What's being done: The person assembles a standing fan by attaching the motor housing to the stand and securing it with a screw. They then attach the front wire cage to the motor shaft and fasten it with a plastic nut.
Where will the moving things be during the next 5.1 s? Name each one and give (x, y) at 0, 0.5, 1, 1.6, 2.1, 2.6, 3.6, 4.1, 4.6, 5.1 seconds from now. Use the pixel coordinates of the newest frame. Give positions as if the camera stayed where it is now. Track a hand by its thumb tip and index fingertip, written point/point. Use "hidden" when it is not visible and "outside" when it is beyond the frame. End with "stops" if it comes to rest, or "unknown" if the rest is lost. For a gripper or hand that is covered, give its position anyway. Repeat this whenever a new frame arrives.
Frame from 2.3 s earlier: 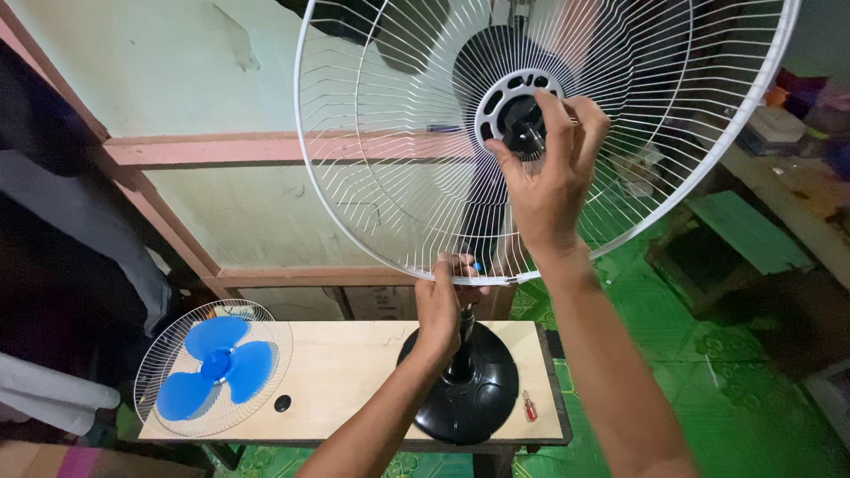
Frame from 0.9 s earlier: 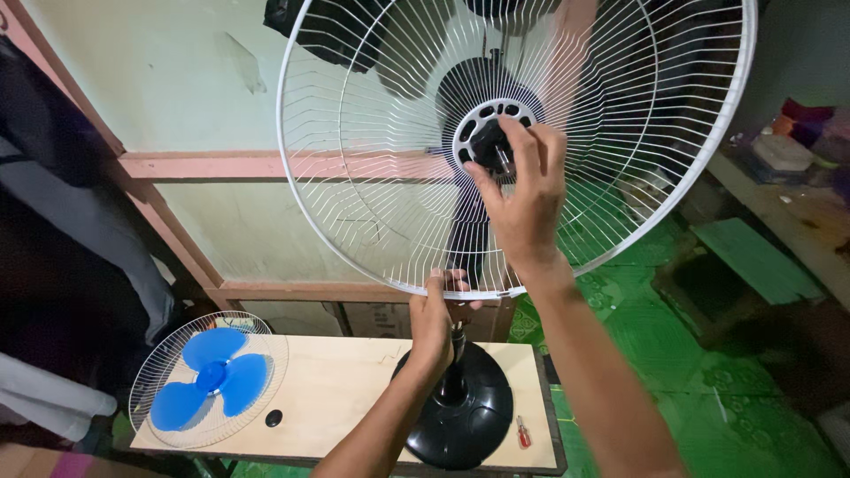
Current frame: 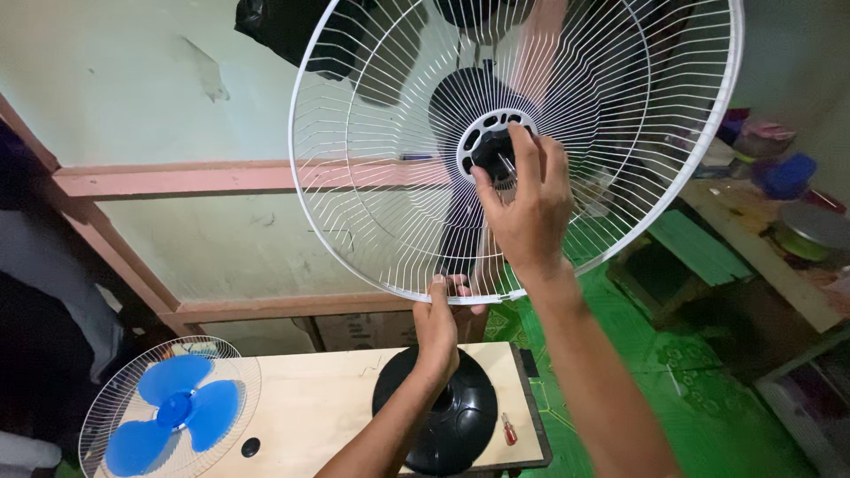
right hand: (472, 170)/(517, 130) (465, 155)/(521, 154) (457, 172)/(501, 131) (460, 173)/(517, 128) (458, 161)/(514, 148) (465, 174)/(516, 150) (464, 174)/(512, 136) (473, 170)/(513, 160) (472, 167)/(500, 132) (463, 165)/(510, 139)

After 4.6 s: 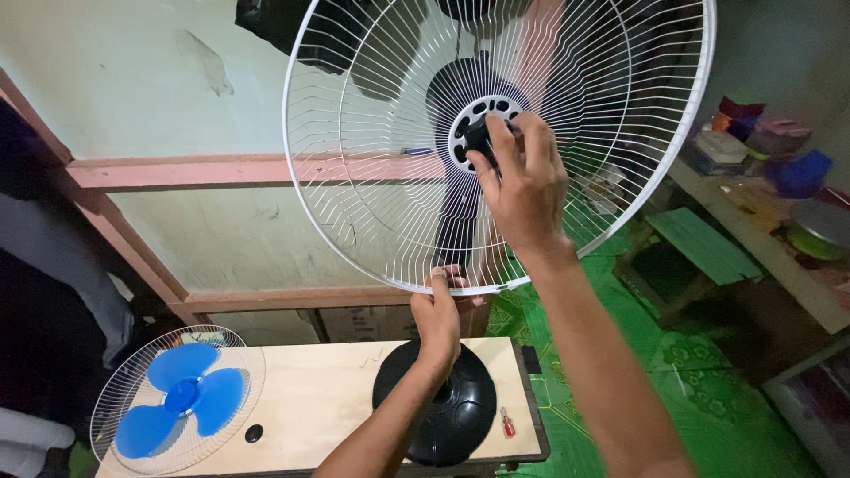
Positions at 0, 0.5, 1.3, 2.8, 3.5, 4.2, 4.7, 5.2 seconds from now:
right hand: (465, 156)/(491, 120) (455, 154)/(502, 127) (465, 170)/(500, 163) (451, 168)/(509, 126) (451, 153)/(505, 137) (452, 162)/(503, 132) (458, 160)/(512, 127) (463, 172)/(509, 135)

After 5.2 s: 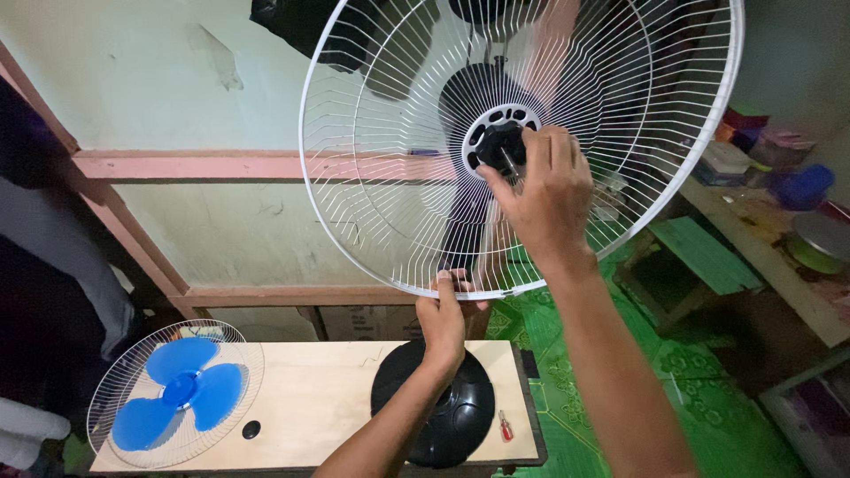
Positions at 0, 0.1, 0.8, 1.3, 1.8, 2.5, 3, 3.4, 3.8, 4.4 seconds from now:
right hand: (477, 174)/(524, 139) (473, 174)/(527, 148) (485, 178)/(506, 120) (477, 161)/(523, 153) (479, 183)/(513, 119) (474, 157)/(525, 150) (479, 179)/(505, 126) (472, 172)/(518, 128) (468, 158)/(524, 144) (485, 177)/(522, 117)

